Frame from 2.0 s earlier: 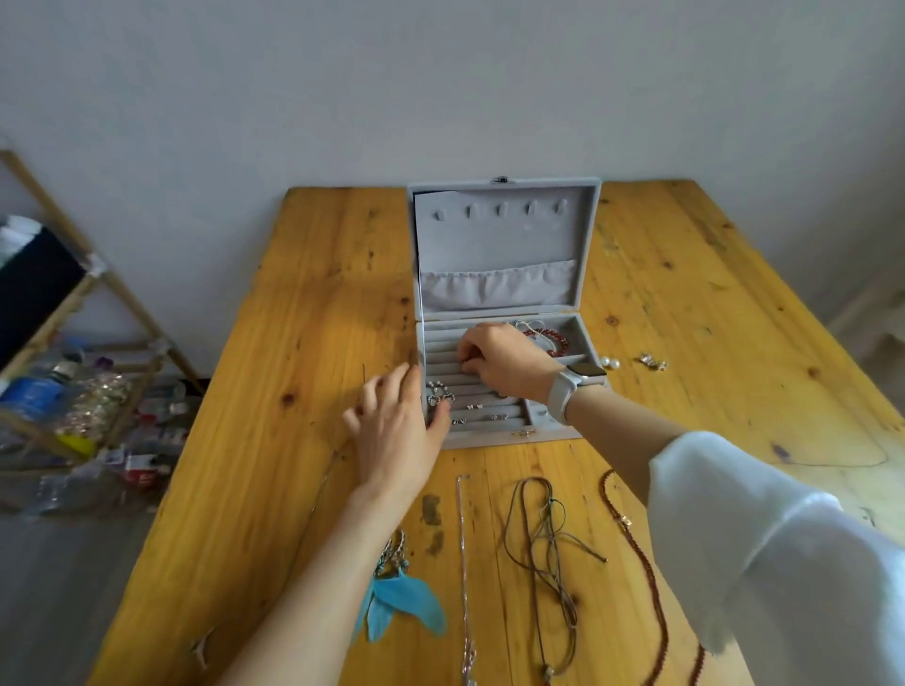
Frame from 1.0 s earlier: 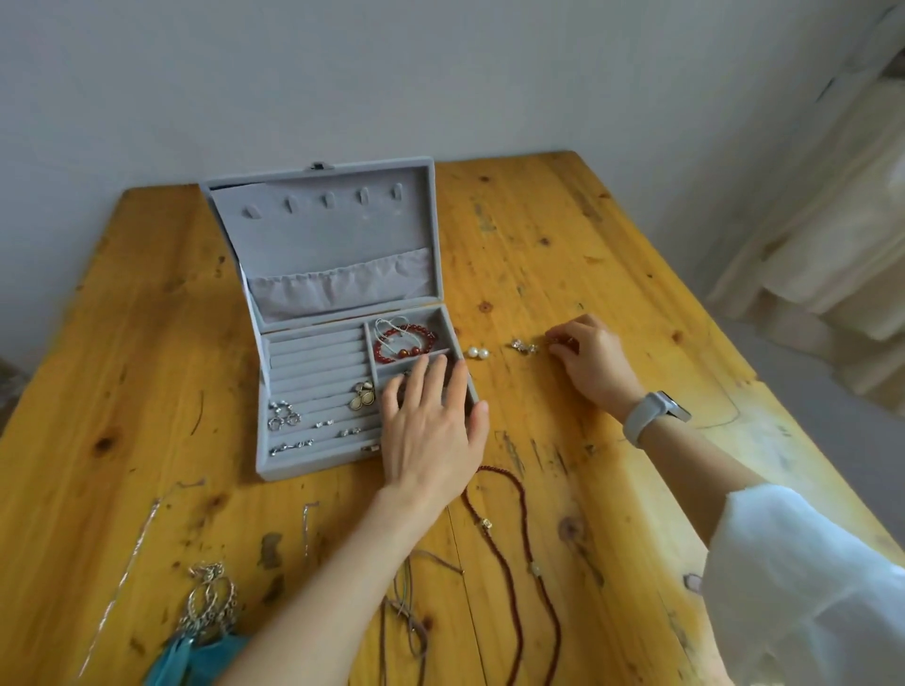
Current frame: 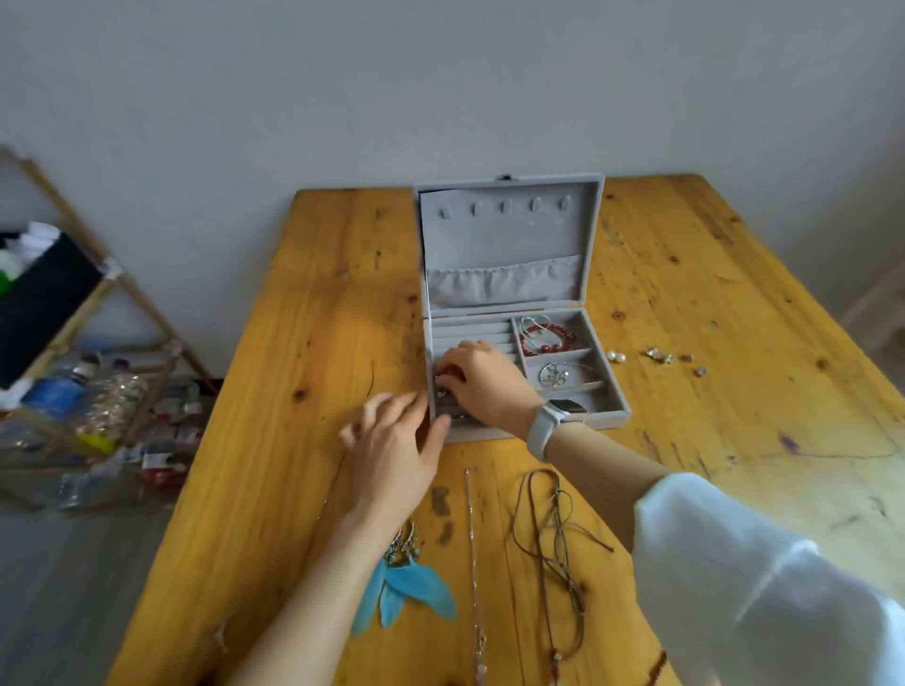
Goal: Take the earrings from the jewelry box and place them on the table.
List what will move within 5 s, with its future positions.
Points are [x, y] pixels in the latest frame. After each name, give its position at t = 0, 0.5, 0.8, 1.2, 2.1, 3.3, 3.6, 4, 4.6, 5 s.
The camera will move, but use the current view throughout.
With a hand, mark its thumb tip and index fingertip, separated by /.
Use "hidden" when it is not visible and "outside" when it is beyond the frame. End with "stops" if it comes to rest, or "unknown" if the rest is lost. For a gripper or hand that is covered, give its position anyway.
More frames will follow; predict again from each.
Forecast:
silver ring dangle earrings: [440, 388] [453, 369] [599, 334] [736, 365] [726, 360] stops
oval drop earrings: [515, 379] [515, 379] [515, 379] [515, 379] [515, 379] [707, 361] [767, 379] [751, 361] stops
left hand: [451, 415]/[429, 393] [452, 414]/[427, 387] [501, 398]/[497, 370] [650, 403]/[609, 374] [486, 407]/[462, 380] [564, 408]/[545, 359] [657, 407]/[615, 349] [647, 420]/[596, 377] [521, 403]/[509, 377] [462, 416]/[429, 379]
right hand: [443, 372]/[437, 369] [463, 366]/[453, 365] [600, 339]/[597, 334] [741, 358]/[730, 356] [548, 356]/[533, 343] [701, 352]/[695, 347] [770, 373]/[760, 371] [766, 347]/[734, 345] [585, 363]/[567, 358] [489, 394]/[475, 395]

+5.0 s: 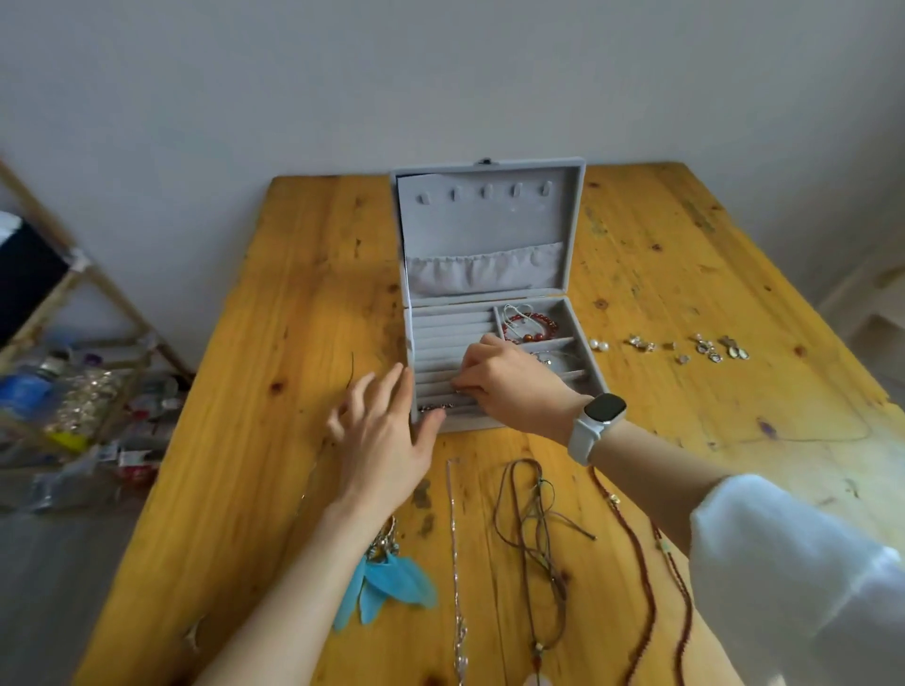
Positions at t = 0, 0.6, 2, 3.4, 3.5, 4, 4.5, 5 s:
tiny pale stud earrings: [458, 390] [464, 396] [481, 377] hidden hidden [620, 372] stops
small silver stud earrings: [426, 407] [426, 407] [426, 407] [426, 407] [426, 407] [426, 407] [426, 407] [460, 372]
left hand: [442, 407]/[410, 370] [437, 407]/[409, 364] [443, 404]/[416, 361] [466, 406]/[451, 374] [436, 410]/[418, 382] [421, 420]/[410, 396] [420, 419]/[407, 393] [427, 414]/[408, 377]
right hand: [471, 385]/[456, 386] [467, 383]/[463, 382] [477, 373]/[481, 374] [596, 341]/[585, 335] [554, 358]/[542, 349] [442, 393]/[415, 389] [422, 398]/[420, 397] [458, 365]/[455, 371]

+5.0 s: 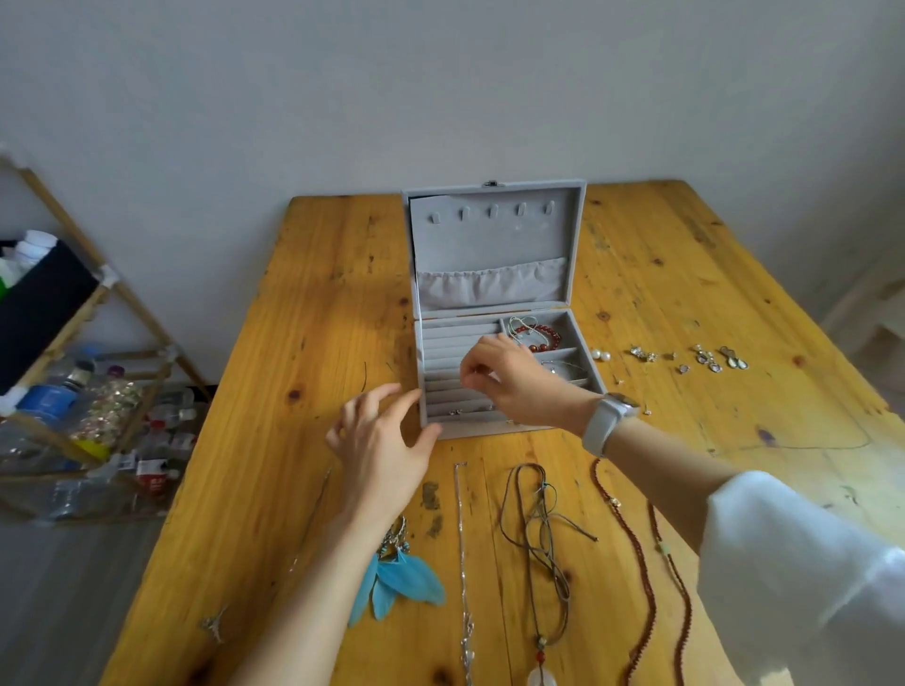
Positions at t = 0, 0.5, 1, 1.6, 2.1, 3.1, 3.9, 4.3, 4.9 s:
small silver stud earrings: [465, 380] [677, 379] [664, 381] stops
small silver stud earrings: [451, 412] [451, 412] [451, 412] [451, 412] [451, 412] [451, 412] [453, 408] [560, 353] [701, 384]
left hand: [435, 420]/[417, 386] [601, 415]/[585, 377] [623, 424]/[591, 367] [630, 429]/[593, 364] [622, 430]/[595, 364] [445, 431]/[428, 404] [429, 426]/[411, 404] [469, 418]/[459, 395] [635, 422]/[599, 371]
right hand: [464, 373]/[461, 379] [680, 378]/[674, 380] [668, 379]/[666, 378] [669, 380]/[667, 381] [656, 424]/[651, 412] [486, 404]/[469, 393] [461, 394]/[448, 388] [565, 355]/[558, 356] [707, 385]/[701, 384]

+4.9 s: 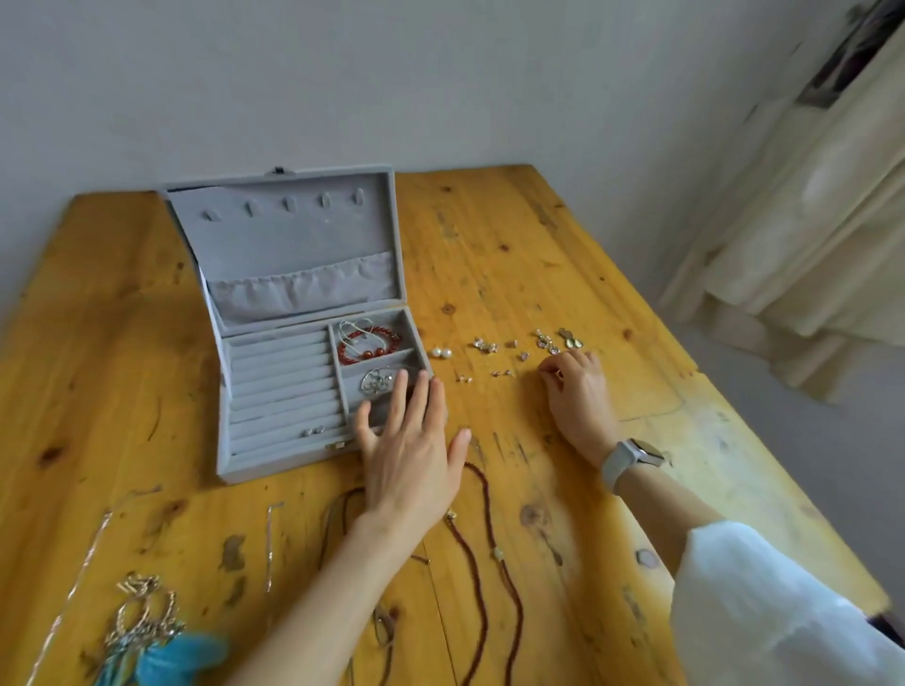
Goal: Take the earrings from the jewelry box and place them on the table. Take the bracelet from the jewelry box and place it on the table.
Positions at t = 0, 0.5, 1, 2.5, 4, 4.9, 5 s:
small silver stud earrings: [312, 430] [312, 430] hidden [474, 377] hidden [566, 367] [566, 367]
left hand: [468, 423]/[435, 372] [469, 423]/[436, 360] [414, 436]/[393, 395] [349, 447]/[330, 399] [406, 396]/[400, 373] [341, 381]/[326, 342] [347, 367]/[322, 314]
right hand: [548, 369]/[544, 368] [541, 376]/[538, 370] [526, 372]/[521, 359] [478, 375]/[474, 372] [500, 342]/[495, 325] [377, 311]/[375, 311] [375, 311]/[373, 309]

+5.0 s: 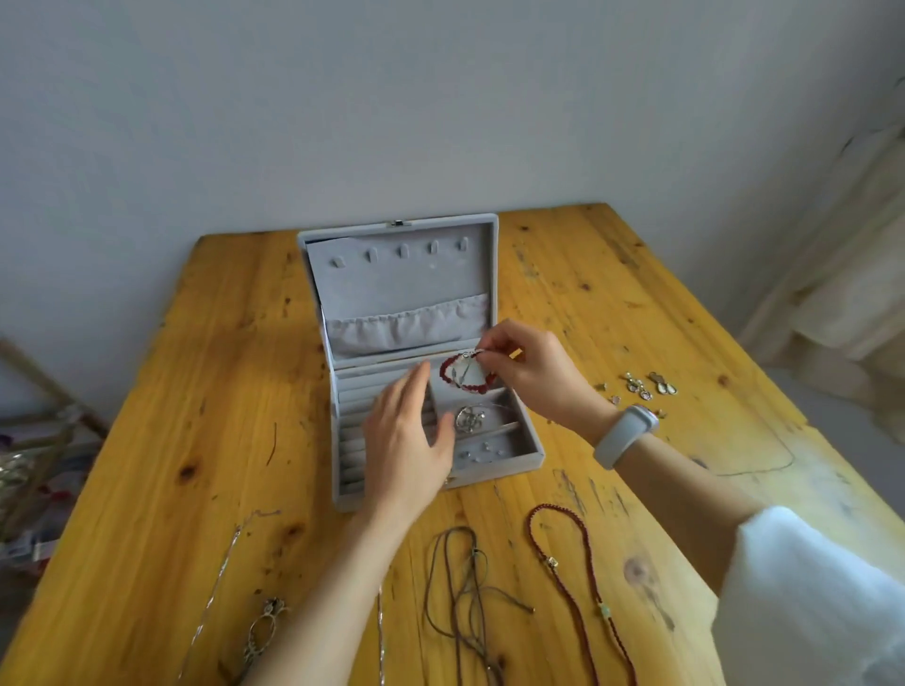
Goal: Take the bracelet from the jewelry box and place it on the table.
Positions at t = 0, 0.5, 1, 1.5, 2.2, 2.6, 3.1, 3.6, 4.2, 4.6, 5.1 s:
red bead bracelet: [468, 372] [594, 483] [620, 490] [636, 471] [626, 485] [621, 493] stops
pale cord bracelet with red beads: [472, 366] [686, 469] [673, 489] [660, 477] [668, 481] stops
thin metal bracelet with small beads: [470, 419] [470, 419] [470, 419] [470, 419] [477, 416] [481, 408] [595, 425] [637, 418] [638, 426] [574, 453] [604, 469]
thin silver chain bracelet: [465, 421] [465, 421] [465, 421] [465, 421] [465, 421] [465, 421] [474, 418] [475, 411] [489, 404] [551, 433] [573, 467]
left hand: [450, 406]/[428, 354] [594, 460]/[616, 470] [637, 457]/[627, 433] [647, 498]/[628, 452] [442, 450]/[410, 411] [443, 452]/[412, 412] [469, 411]/[466, 396] [475, 394]/[473, 393] [494, 392]/[493, 395] [551, 398]/[557, 401] [553, 456]/[574, 437]
right hand: [479, 353]/[478, 352] [680, 447]/[681, 453] [686, 462]/[672, 456] [679, 506]/[660, 472] [499, 391]/[502, 381] [500, 377]/[497, 382] [606, 383]/[597, 389] [657, 389]/[647, 394] [638, 401]/[631, 393] [564, 416]/[563, 421] [601, 429]/[606, 447]

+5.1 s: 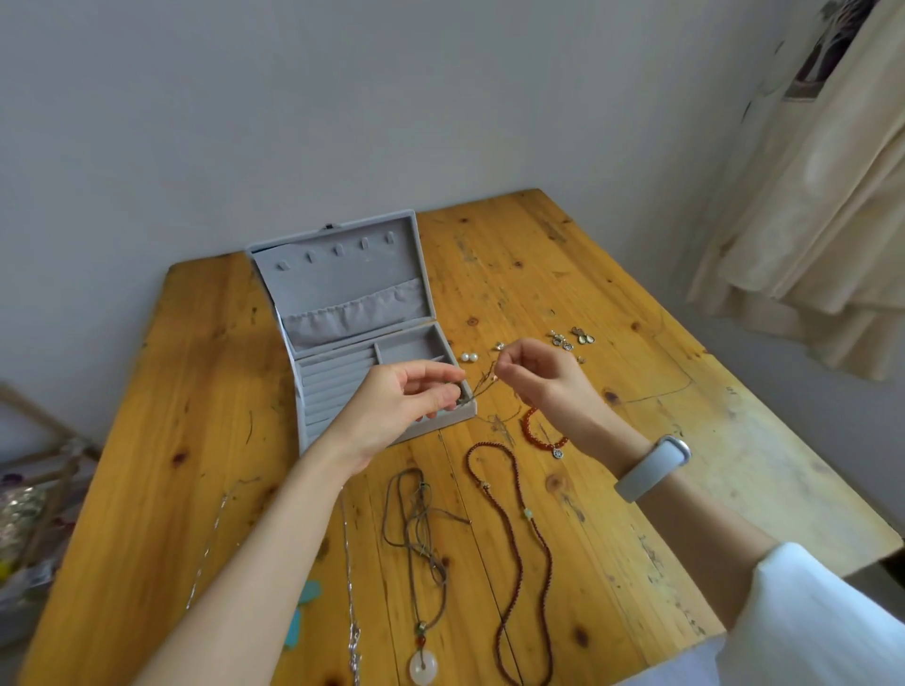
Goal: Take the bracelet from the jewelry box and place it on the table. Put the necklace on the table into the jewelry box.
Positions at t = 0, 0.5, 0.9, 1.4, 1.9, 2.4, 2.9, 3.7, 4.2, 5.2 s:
thin metal bracelet with small beads: [498, 393] [552, 433] [652, 465] [633, 453] [646, 440] [637, 452] [638, 453] [638, 453] [638, 453] hidden
thin silver chain bracelet: [468, 392] [488, 414] [554, 434] [610, 483] [650, 501] [599, 485] [579, 489] [540, 498] [540, 498] hidden
thin silver necklace with pendant: [204, 559] [204, 559] [204, 559] [204, 559] [204, 559] [204, 559] [204, 559] [207, 563] [227, 539] [293, 293]
left hand: [457, 388]/[470, 371] [464, 406]/[481, 397] [543, 409]/[565, 401] [597, 475]/[613, 468] [648, 479]/[677, 483] [597, 465]/[608, 445] [483, 471]/[490, 456] [214, 527]/[206, 525] [212, 495]/[223, 500] [273, 249]/[280, 256]
right hand: [494, 363]/[496, 375] [560, 416]/[562, 428] [644, 450]/[623, 443] [652, 430]/[636, 430] [663, 429]/[643, 428] [665, 441]/[643, 432] [549, 494]/[530, 480] [328, 531]/[317, 524] [303, 486]/[280, 466] [291, 270]/[289, 279]

